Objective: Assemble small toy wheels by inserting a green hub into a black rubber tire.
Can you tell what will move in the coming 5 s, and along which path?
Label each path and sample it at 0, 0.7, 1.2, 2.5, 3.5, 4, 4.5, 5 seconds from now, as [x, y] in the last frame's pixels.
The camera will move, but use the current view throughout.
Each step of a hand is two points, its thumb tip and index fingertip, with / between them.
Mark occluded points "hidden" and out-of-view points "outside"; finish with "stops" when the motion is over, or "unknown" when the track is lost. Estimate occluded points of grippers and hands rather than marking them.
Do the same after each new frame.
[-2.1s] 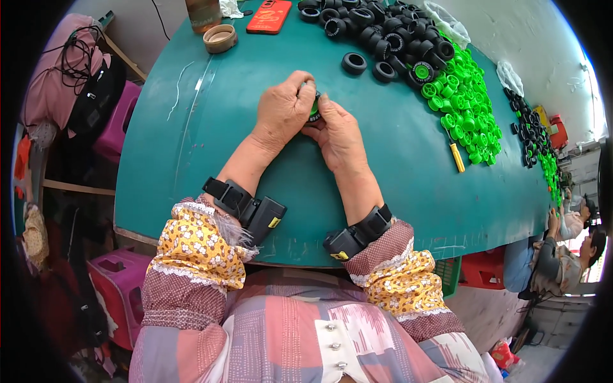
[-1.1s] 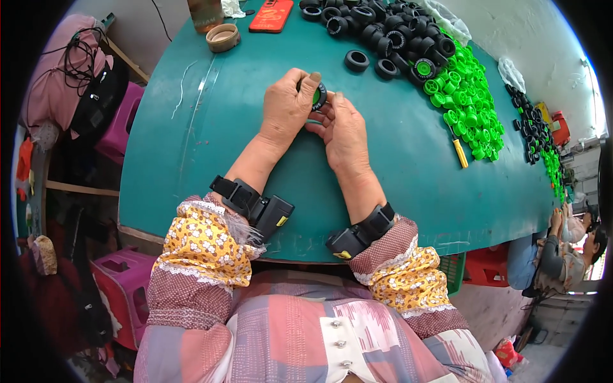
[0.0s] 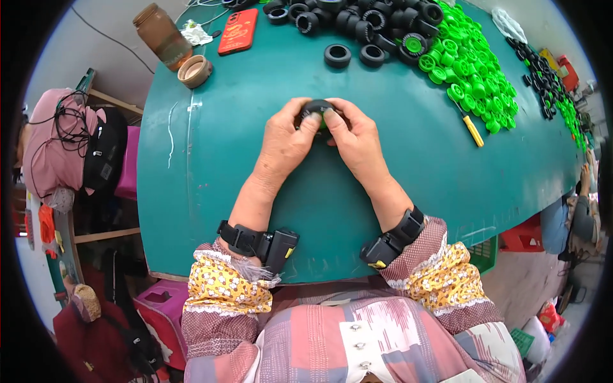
black toy wheel with green hub: [318, 113] [315, 124] [314, 120] [308, 112] [320, 116] [311, 127] [302, 123] [319, 119]
left hand: [317, 112]/[312, 107] [315, 101]/[307, 106] [313, 101]/[312, 110] [312, 106]/[304, 101] [321, 112]/[313, 101] [314, 106]/[306, 109] [292, 93]/[295, 110] [305, 94]/[306, 101]
right hand: [327, 113]/[323, 105] [323, 108]/[310, 121] [325, 106]/[314, 116] [322, 108]/[311, 115] [334, 104]/[322, 112] [320, 111]/[313, 124] [307, 120]/[303, 127] [327, 105]/[315, 119]

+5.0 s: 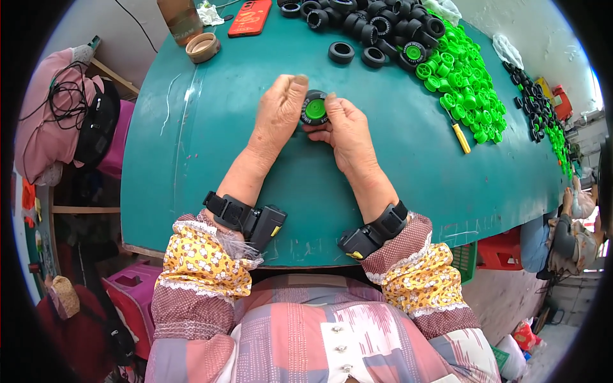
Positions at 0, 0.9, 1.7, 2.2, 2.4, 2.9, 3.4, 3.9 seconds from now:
left hand: [306, 82]/[305, 91] [315, 89]/[306, 98] [305, 79]/[299, 93] [304, 79]/[298, 102] [302, 80]/[298, 102] [318, 85]/[303, 106] [320, 87]/[309, 107] [304, 76]/[304, 99]
right hand: [325, 95]/[311, 109] [323, 100]/[305, 113] [321, 99]/[304, 105] [314, 101]/[301, 107] [311, 103]/[301, 108] [323, 98]/[306, 112] [330, 98]/[313, 113] [328, 95]/[311, 103]

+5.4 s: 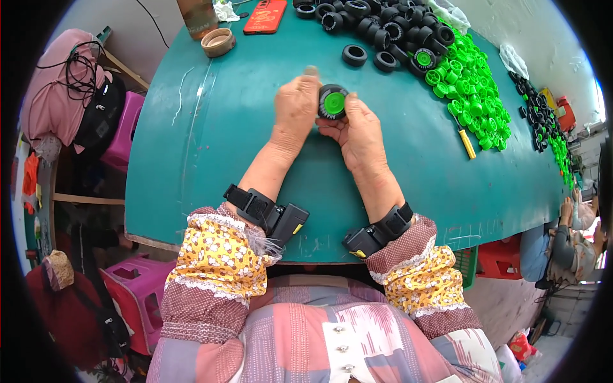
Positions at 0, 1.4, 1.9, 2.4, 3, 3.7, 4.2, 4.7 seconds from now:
black toy wheel with green hub: [332, 101] [335, 96] [325, 106] [324, 116] [335, 118] [346, 117] [331, 103] [334, 107]
left hand: [316, 73]/[321, 91] [324, 82]/[328, 90] [326, 85]/[325, 87] [326, 82]/[317, 101] [339, 87]/[327, 102] [342, 90]/[335, 100] [321, 79]/[319, 95] [328, 82]/[328, 98]
right hand: [353, 92]/[333, 100] [351, 95]/[333, 100] [336, 99]/[328, 102] [334, 100]/[324, 115] [345, 98]/[328, 114] [356, 96]/[339, 113] [338, 100]/[325, 116] [342, 101]/[329, 115]

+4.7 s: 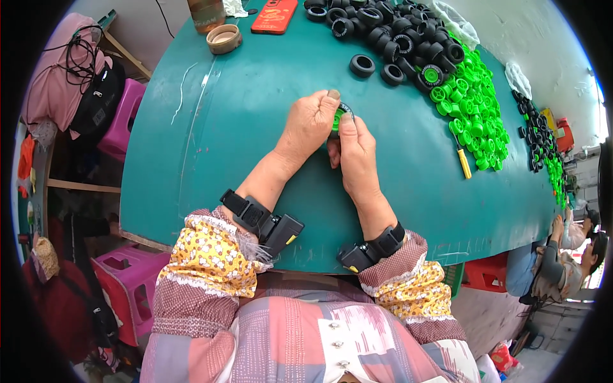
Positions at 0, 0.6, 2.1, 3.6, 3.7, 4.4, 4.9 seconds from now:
black toy wheel with green hub: [339, 119] [346, 125] [344, 115] [337, 125] [340, 127] [338, 117] [355, 111]
left hand: [335, 93]/[333, 108] [348, 99]/[337, 112] [338, 91]/[335, 107] [339, 96]/[330, 112] [340, 99]/[330, 116] [331, 88]/[332, 104] [328, 93]/[334, 98]
right hand: [348, 114]/[333, 127] [362, 113]/[343, 130] [365, 108]/[342, 119] [352, 108]/[337, 125] [357, 110]/[340, 127] [349, 109]/[334, 120] [373, 110]/[354, 115]

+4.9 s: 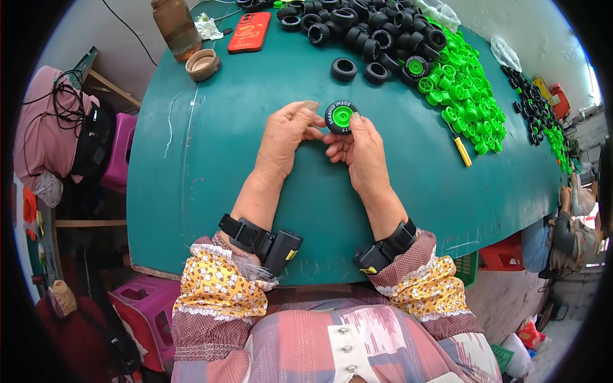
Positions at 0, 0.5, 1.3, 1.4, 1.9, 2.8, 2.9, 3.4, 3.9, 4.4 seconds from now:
black toy wheel with green hub: [341, 117] [331, 124] [326, 111] [327, 111] [326, 117] [316, 116] [308, 112] [297, 115] stops
yellow-handled screwdriver: [460, 147] [460, 147] [460, 147] [460, 147] [460, 147] [460, 147] [460, 147] [451, 144] [356, 140] [348, 167]
left hand: [310, 103]/[318, 107] [322, 118]/[325, 110] [314, 106]/[322, 101] [314, 106]/[322, 100] [312, 109]/[322, 102] [322, 112]/[315, 104] [304, 108]/[305, 104] [298, 110]/[307, 103] [303, 113]/[301, 97] [311, 121]/[308, 98]
right hand: [358, 113]/[341, 120] [347, 117]/[329, 128] [338, 119]/[328, 121] [339, 118]/[329, 122] [341, 119]/[327, 127] [324, 132]/[331, 117] [339, 131]/[346, 115] [445, 145]/[451, 140] [349, 115]/[338, 105] [333, 129]/[322, 111]

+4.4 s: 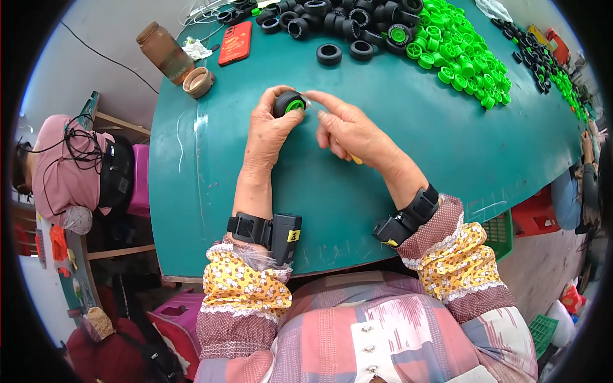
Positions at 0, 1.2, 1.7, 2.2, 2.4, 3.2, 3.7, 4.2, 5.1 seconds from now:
black toy wheel with green hub: [290, 106] [290, 109] [295, 115] [298, 113] [298, 115] [299, 116] [303, 113] [306, 107] [304, 112]
yellow-handled screwdriver: [343, 146] [326, 128] [342, 148] [325, 129] [343, 148] [318, 135] [328, 135] [336, 135] hidden
left hand: [301, 110]/[295, 91] [303, 114]/[300, 95] [298, 119]/[301, 99] [304, 118]/[302, 97] [305, 119]/[304, 98] [307, 118]/[301, 106] [309, 115]/[304, 98] [317, 115]/[306, 97] [312, 119]/[306, 104]
right hand: [322, 112]/[310, 99] [314, 117]/[306, 97] [318, 132]/[310, 125] [316, 120]/[308, 102] [314, 124]/[306, 110] [315, 126]/[307, 105] [317, 114]/[313, 98] [323, 111]/[315, 98] [316, 117]/[309, 100]

